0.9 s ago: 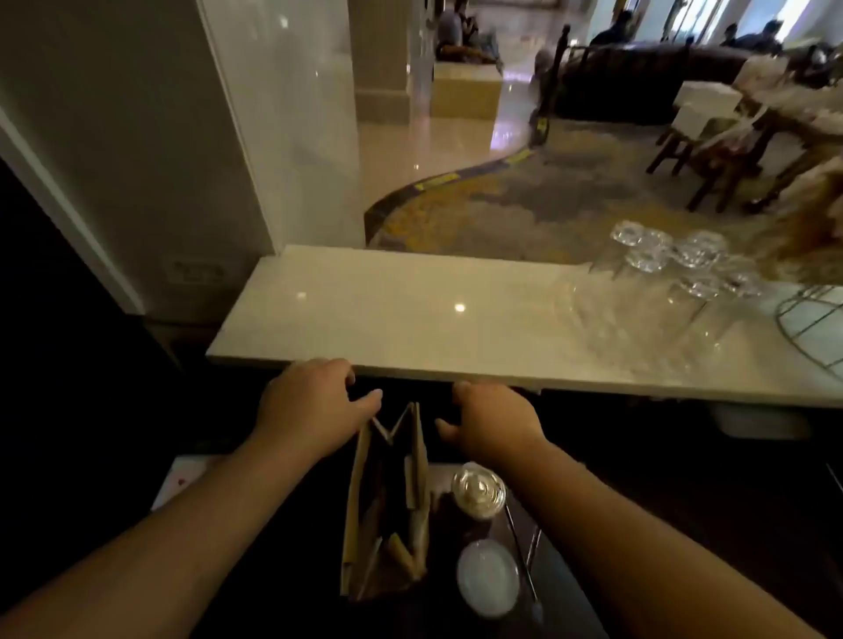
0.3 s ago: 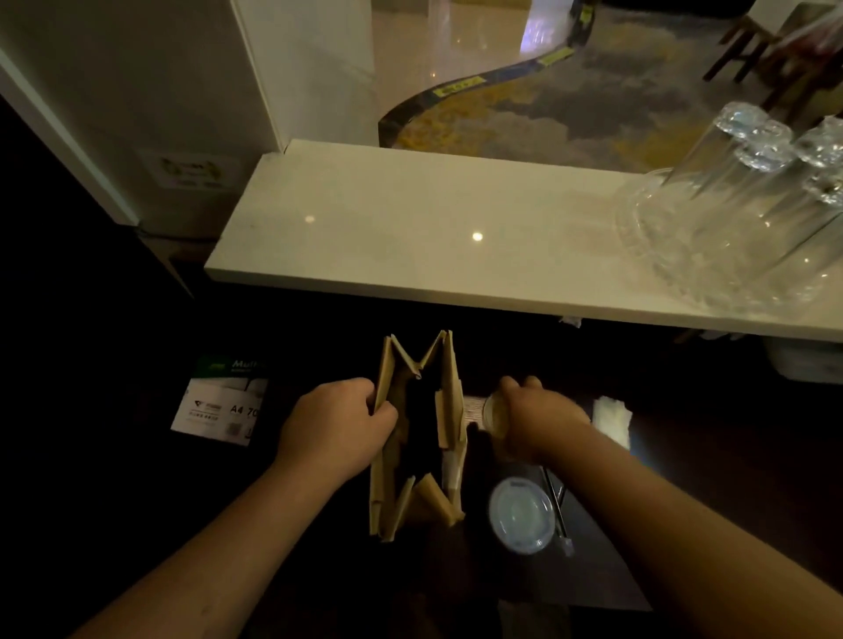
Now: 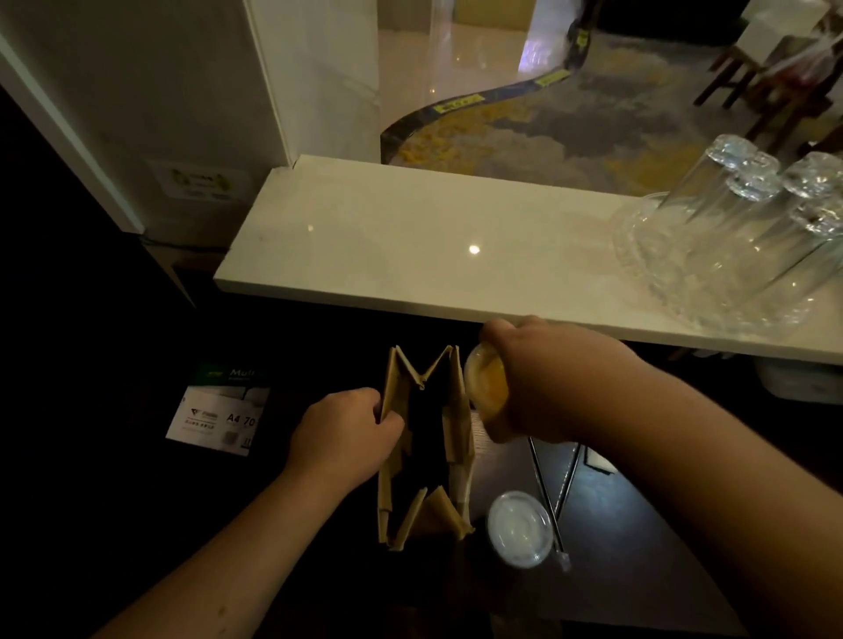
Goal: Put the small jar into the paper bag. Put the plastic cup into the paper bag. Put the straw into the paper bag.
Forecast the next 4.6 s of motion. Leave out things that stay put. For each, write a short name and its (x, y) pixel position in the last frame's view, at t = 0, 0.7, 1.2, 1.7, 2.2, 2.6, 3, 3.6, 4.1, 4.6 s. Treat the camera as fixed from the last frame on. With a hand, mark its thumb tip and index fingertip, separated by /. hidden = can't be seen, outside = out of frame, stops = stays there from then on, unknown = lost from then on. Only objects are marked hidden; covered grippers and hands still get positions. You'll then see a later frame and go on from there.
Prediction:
brown paper bag: (425, 451) (430, 452) (431, 458) (421, 456) (425, 454) (424, 478) (443, 452) (443, 446) (421, 459) (420, 455)
small glass jar: (490, 385) hidden hidden (413, 415) stops
lidded plastic cup: (519, 528) (519, 528) (519, 528) (504, 534) (514, 468) (410, 424) (412, 440) (413, 461) (414, 476) (414, 476)
wrapped black straws: (553, 498) (553, 498) (553, 498) (553, 498) (553, 498) (553, 498) (553, 498) (553, 498) (554, 487) (565, 453)
left hand: (393, 410)/(368, 435) (383, 407)/(367, 433) (389, 426)/(362, 449) (385, 429)/(360, 456) (389, 429)/(370, 454) (392, 425)/(367, 455) (388, 429)/(366, 454) (387, 414)/(371, 435) (388, 433)/(369, 459) (386, 429)/(362, 454)
right hand: (491, 428)/(483, 332) (404, 437)/(404, 398) (406, 431)/(406, 418) (502, 577)/(503, 483) (517, 527)/(505, 419) (423, 474)/(409, 373) (422, 510)/(412, 459) (411, 480)/(410, 469) (538, 482)/(559, 493) (546, 439)/(557, 455)

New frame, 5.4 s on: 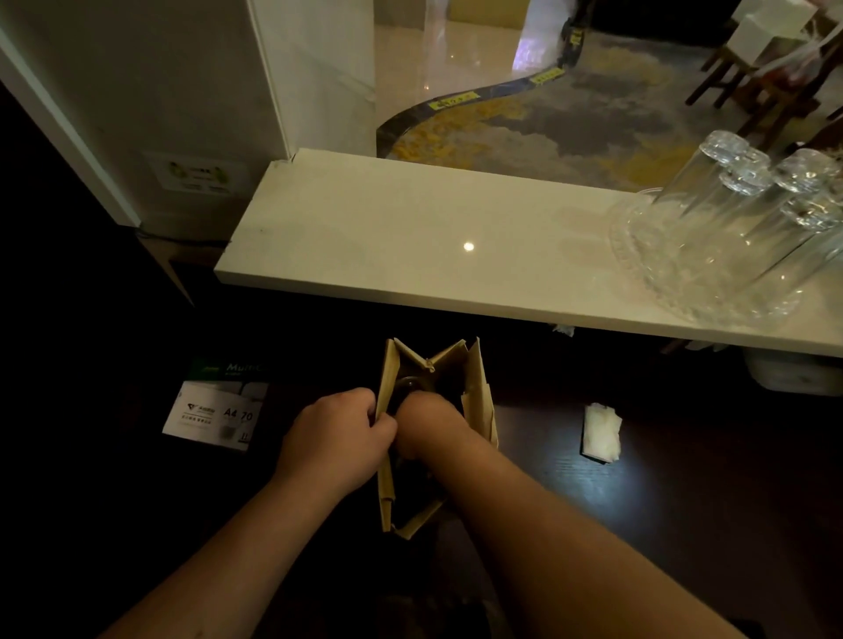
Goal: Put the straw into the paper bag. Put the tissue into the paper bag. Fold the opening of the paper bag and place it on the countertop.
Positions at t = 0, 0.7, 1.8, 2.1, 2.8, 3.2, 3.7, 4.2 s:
brown paper bag: (436, 435) (422, 440) (420, 426) (413, 440) (444, 434) (433, 429) (441, 437) (436, 439)
folded white tissue: (601, 432) (609, 423) (417, 397) (396, 438) (411, 420) (411, 420) hidden hidden
left hand: (384, 410)/(364, 432) (387, 408)/(368, 434) (382, 408)/(354, 428) (377, 411)/(354, 434) (383, 366)/(381, 364) (400, 372)/(392, 371) (396, 411)/(405, 385) (384, 395)/(379, 392)
right hand: (403, 440)/(404, 437) (578, 458)/(584, 432) (399, 484)/(396, 415) (400, 428)/(393, 406) (534, 430)/(547, 425) (479, 397)/(490, 377) (496, 394)/(489, 401) (502, 416)/(499, 412)

